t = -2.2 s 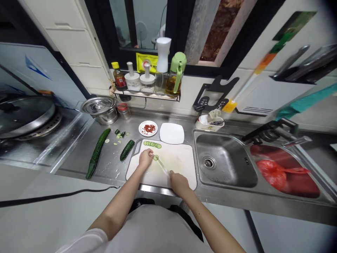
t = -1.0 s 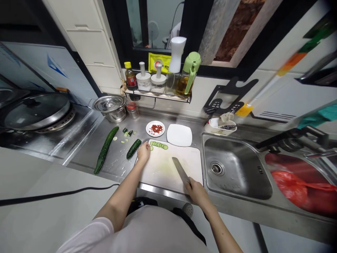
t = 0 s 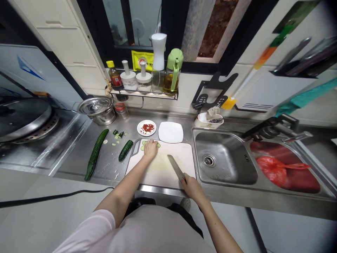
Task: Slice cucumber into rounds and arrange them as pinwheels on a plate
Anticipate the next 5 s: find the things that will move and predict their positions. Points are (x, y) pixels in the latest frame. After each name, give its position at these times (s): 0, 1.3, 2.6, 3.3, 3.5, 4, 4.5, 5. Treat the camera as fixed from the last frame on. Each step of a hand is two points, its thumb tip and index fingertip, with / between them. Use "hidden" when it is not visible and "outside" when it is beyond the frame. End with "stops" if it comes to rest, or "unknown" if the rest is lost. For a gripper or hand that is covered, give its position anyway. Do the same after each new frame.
kitchen knife: (176, 168) (166, 171) (164, 168) (164, 169) (166, 171) (172, 174) (178, 166) (177, 165)
cucumber slice: (158, 145) (154, 158) (155, 158) (155, 158) (155, 158) (155, 158) (156, 159) (143, 150)
left hand: (157, 146)/(158, 144) (150, 157)/(152, 155) (150, 157)/(152, 155) (151, 157)/(152, 155) (151, 156)/(152, 155) (152, 156)/(153, 155) (153, 159)/(154, 157) (139, 149)/(141, 148)
right hand: (183, 179)/(182, 179) (174, 180)/(173, 181) (172, 178)/(169, 176) (173, 178)/(170, 177) (176, 181)/(173, 179) (181, 183)/(179, 183) (183, 175)/(183, 175) (182, 175)/(182, 176)

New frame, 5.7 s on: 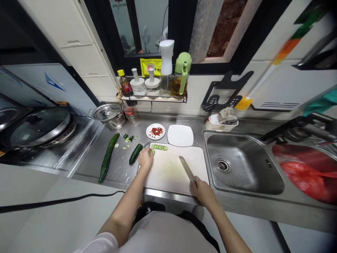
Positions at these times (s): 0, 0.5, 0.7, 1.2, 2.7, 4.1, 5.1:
kitchen knife: (187, 170) (187, 170) (188, 170) (189, 171) (176, 174) (176, 174) (190, 164)
cucumber slice: (165, 148) (165, 148) (165, 148) (167, 156) (164, 162) stops
left hand: (151, 152)/(152, 151) (165, 148)/(164, 146) (165, 148)/(165, 146) (165, 155)/(165, 154) (160, 161)/(161, 158) (160, 161)/(160, 158) (164, 163)/(165, 162)
right hand: (194, 181)/(194, 183) (195, 182)/(194, 183) (195, 182)/(194, 184) (195, 182)/(194, 183) (186, 185)/(184, 185) (187, 185)/(184, 184) (196, 175)/(196, 175)

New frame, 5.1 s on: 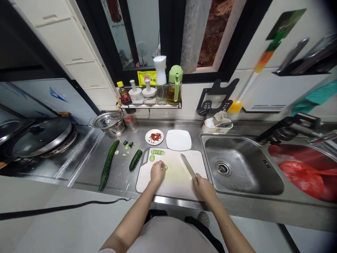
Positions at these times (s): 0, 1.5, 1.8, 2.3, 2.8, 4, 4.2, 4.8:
kitchen knife: (189, 167) (188, 166) (188, 167) (187, 167) (182, 173) (176, 174) stops
cucumber slice: (165, 167) hidden hidden hidden (151, 162) hidden hidden hidden
cucumber slice: (163, 153) (163, 153) (163, 153) (163, 153) (166, 164) stops
left hand: (163, 167)/(164, 167) (160, 154)/(161, 150) (161, 153)/(163, 151) (161, 153)/(163, 153) (162, 163)/(164, 161) stops
right hand: (196, 178)/(196, 179) (195, 178)/(194, 178) (195, 178)/(194, 179) (195, 178)/(194, 179) (191, 182)/(190, 182) (186, 182)/(184, 182) stops

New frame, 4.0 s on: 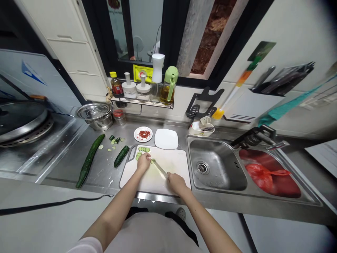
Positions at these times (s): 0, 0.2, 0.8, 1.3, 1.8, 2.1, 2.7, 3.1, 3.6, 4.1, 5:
kitchen knife: (162, 170) (161, 170) (161, 170) (164, 173) (173, 169) (177, 168) stops
cucumber slice: (153, 161) (153, 161) (153, 161) (153, 161) (153, 161) (153, 161) (150, 162) (137, 158) stops
cucumber slice: (147, 150) (147, 150) (147, 150) (147, 150) (147, 150) (147, 150) (147, 150) (147, 150) (147, 150) (147, 149) (154, 160)
left hand: (149, 159)/(150, 157) (149, 159)/(150, 157) (149, 159)/(150, 157) (148, 159)/(150, 156) (153, 163)/(151, 158) (152, 162)/(152, 159) (148, 162)/(148, 161) (135, 159)/(136, 158) (135, 160)/(135, 158) (145, 151)/(145, 147) (151, 160)/(152, 159)
right hand: (171, 178)/(168, 178) (170, 178)/(168, 178) (171, 179)/(167, 178) (174, 183)/(171, 182) (179, 180)/(179, 180) (182, 178)/(182, 178) (180, 175)/(181, 176) stops

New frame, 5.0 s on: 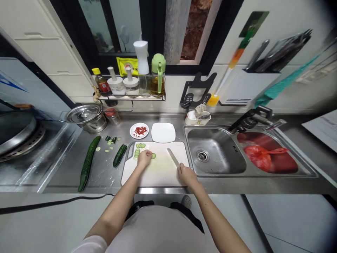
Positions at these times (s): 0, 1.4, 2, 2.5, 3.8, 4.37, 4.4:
kitchen knife: (174, 158) (163, 166) (162, 164) (162, 164) (173, 162) (174, 157) (174, 157)
cucumber slice: (153, 155) (153, 157) (154, 156) (153, 157) (153, 156) (149, 159) (147, 160)
left hand: (150, 156)/(152, 154) (149, 155)/(149, 153) (150, 155)/(149, 153) (150, 155)/(149, 153) (153, 157)/(152, 154) (145, 160)/(146, 159) (143, 161)/(144, 159)
right hand: (180, 167)/(180, 168) (172, 174)/(170, 174) (171, 172)/(169, 172) (170, 171)/(168, 171) (179, 171)/(179, 172) (179, 166)/(180, 166) (179, 166)/(179, 166)

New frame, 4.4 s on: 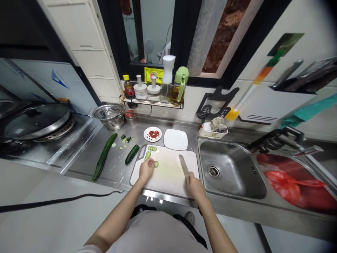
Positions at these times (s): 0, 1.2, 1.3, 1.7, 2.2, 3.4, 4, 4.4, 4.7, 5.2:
kitchen knife: (184, 167) (183, 166) (183, 166) (183, 166) (181, 167) (168, 174) (167, 174) (167, 173) (167, 174) (169, 176)
cucumber slice: (154, 149) (155, 149) (155, 149) (161, 160) (161, 163) stops
left hand: (153, 164)/(154, 163) (155, 149)/(155, 148) (154, 149)/(155, 148) (159, 159)/(160, 157) (156, 162)/(159, 162) stops
right hand: (188, 177)/(188, 177) (188, 178)/(187, 177) (188, 178)/(187, 177) (188, 178)/(187, 177) (186, 179)/(185, 178) (177, 187)/(173, 184) (175, 185)/(172, 183) (175, 186)/(172, 183) (176, 186)/(173, 184) (178, 190)/(175, 187)

